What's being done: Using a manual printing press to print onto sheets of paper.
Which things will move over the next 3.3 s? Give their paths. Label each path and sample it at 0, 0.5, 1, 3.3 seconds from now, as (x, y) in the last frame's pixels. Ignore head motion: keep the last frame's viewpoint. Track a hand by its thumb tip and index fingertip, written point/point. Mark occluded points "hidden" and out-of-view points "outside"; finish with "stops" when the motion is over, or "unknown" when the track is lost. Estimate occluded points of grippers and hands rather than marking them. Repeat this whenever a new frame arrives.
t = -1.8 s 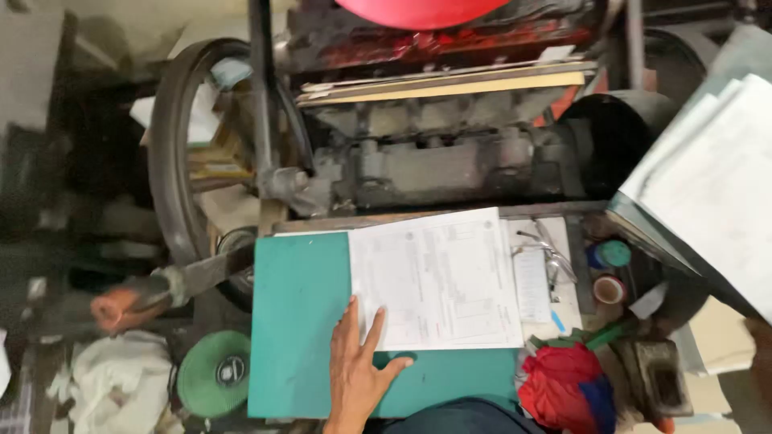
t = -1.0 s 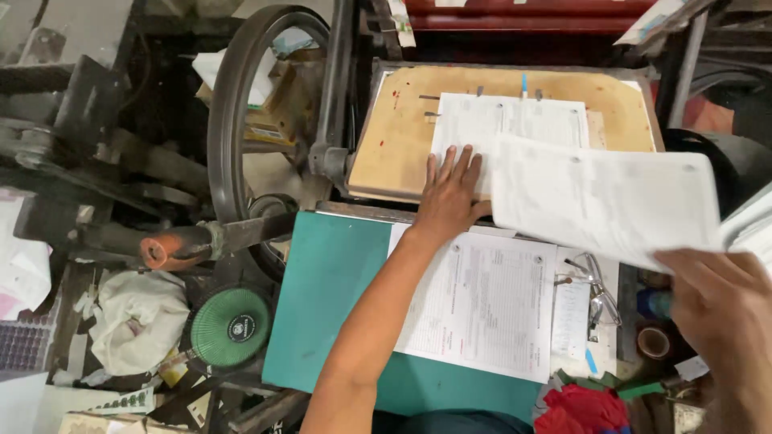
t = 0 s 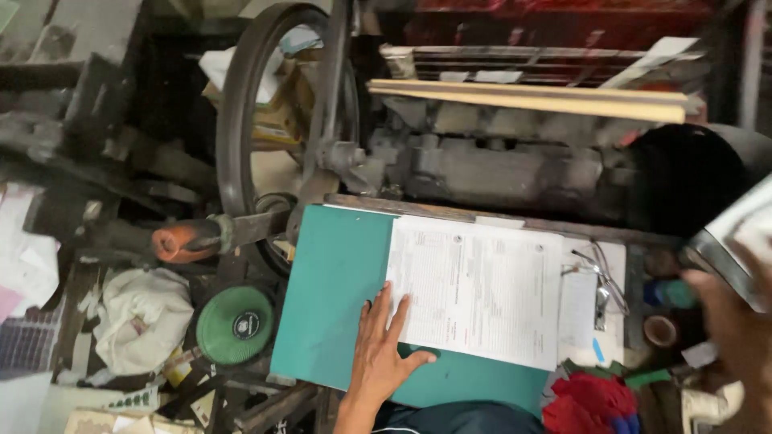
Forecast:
left hand: (434, 361)/(406, 295) (430, 343)/(399, 286) (491, 211)/(471, 166) (451, 212)/(452, 190)

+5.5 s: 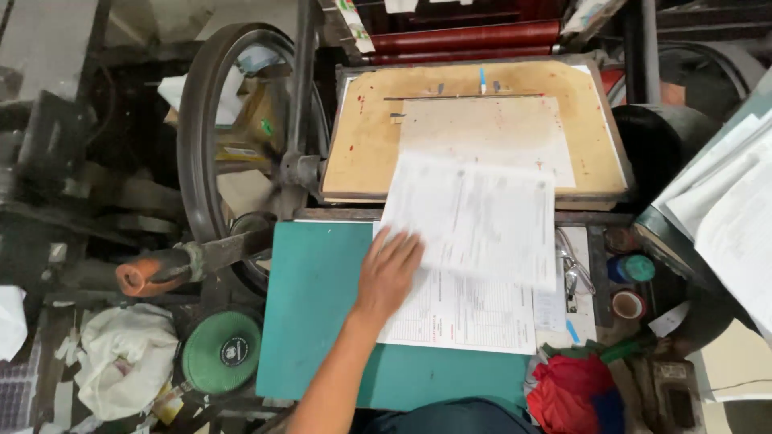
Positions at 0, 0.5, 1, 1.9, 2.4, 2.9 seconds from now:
press lever with orange handle: (147, 275) (188, 139) (212, 58) (376, 95) stops
white printed form sheet: (473, 223) (485, 289) stops
white printed form sheet: (742, 235) outside outside outside outside outside

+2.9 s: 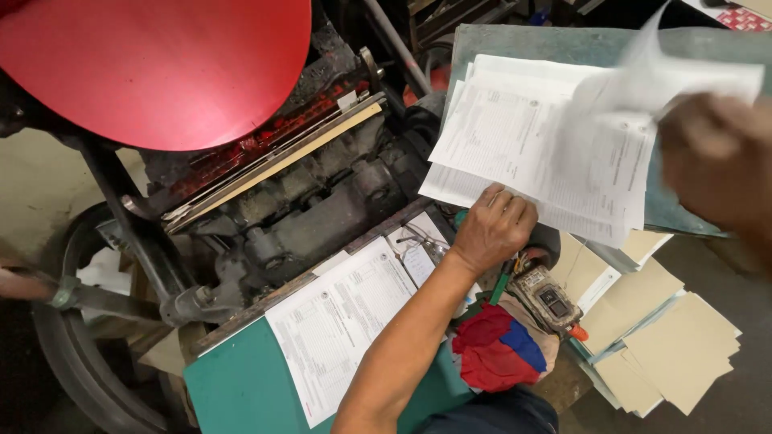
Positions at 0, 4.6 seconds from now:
press lever with orange handle: (22, 285) (16, 325)
left hand: (527, 219)/(524, 209) (138, 273)/(87, 265)
right hand: (655, 170)/(666, 172) (550, 213)/(536, 210)

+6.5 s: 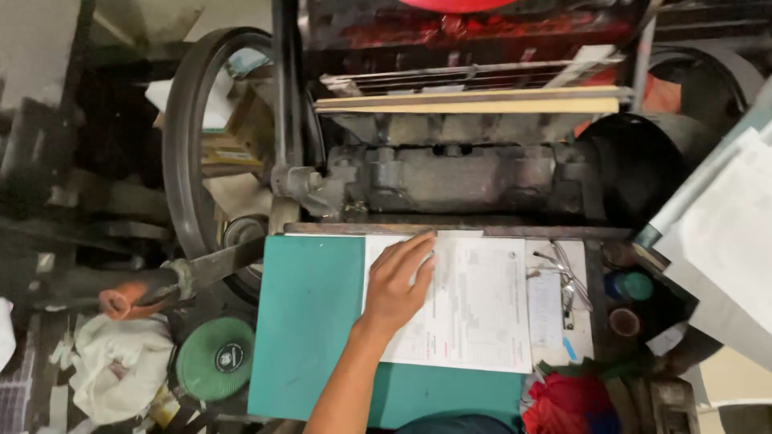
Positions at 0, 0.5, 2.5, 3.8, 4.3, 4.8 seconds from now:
white printed form sheet: hidden (442, 151) (450, 304) hidden hidden hidden
white printed form sheet: (645, 212) (555, 175) (460, 151) (449, 297) stops
white printed form sheet: hidden hidden hidden (749, 237) (682, 226) (607, 213)
left hand: (431, 260)/(429, 240) (456, 222)/(429, 177) (459, 215)/(433, 169) (412, 363)/(384, 302) (411, 358)/(371, 287) (459, 216)/(429, 165)

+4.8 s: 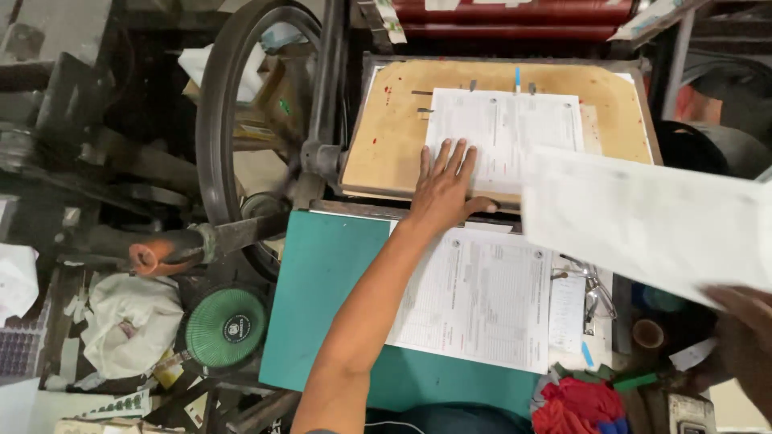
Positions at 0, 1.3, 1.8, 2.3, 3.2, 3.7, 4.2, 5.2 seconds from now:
white printed form sheet: (504, 139) (476, 290) (476, 290) (476, 290) hidden hidden hidden hidden
white printed form sheet: (651, 227) hidden hidden (512, 124) (479, 290) (479, 290) (479, 290) hidden
white printed form sheet: hidden outside (704, 226) (590, 180) hidden hidden (500, 137) (483, 289)
left hand: (492, 209)/(468, 153) (426, 350)/(406, 287) (437, 312)/(406, 255) (479, 209)/(464, 158) (431, 353)/(404, 289) (428, 316)/(397, 268) (504, 200)/(478, 143) (434, 353)/(405, 294)
right hand: (702, 281)/(689, 271) outside unknown

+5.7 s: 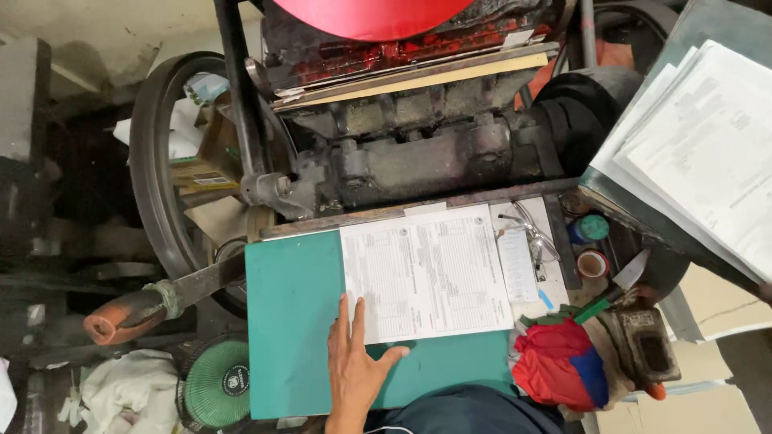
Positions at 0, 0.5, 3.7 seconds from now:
white printed form sheet: (615, 163) (580, 176) (445, 284)
left hand: (401, 348)/(355, 298) (420, 206)/(393, 169) (167, 254)/(143, 237)

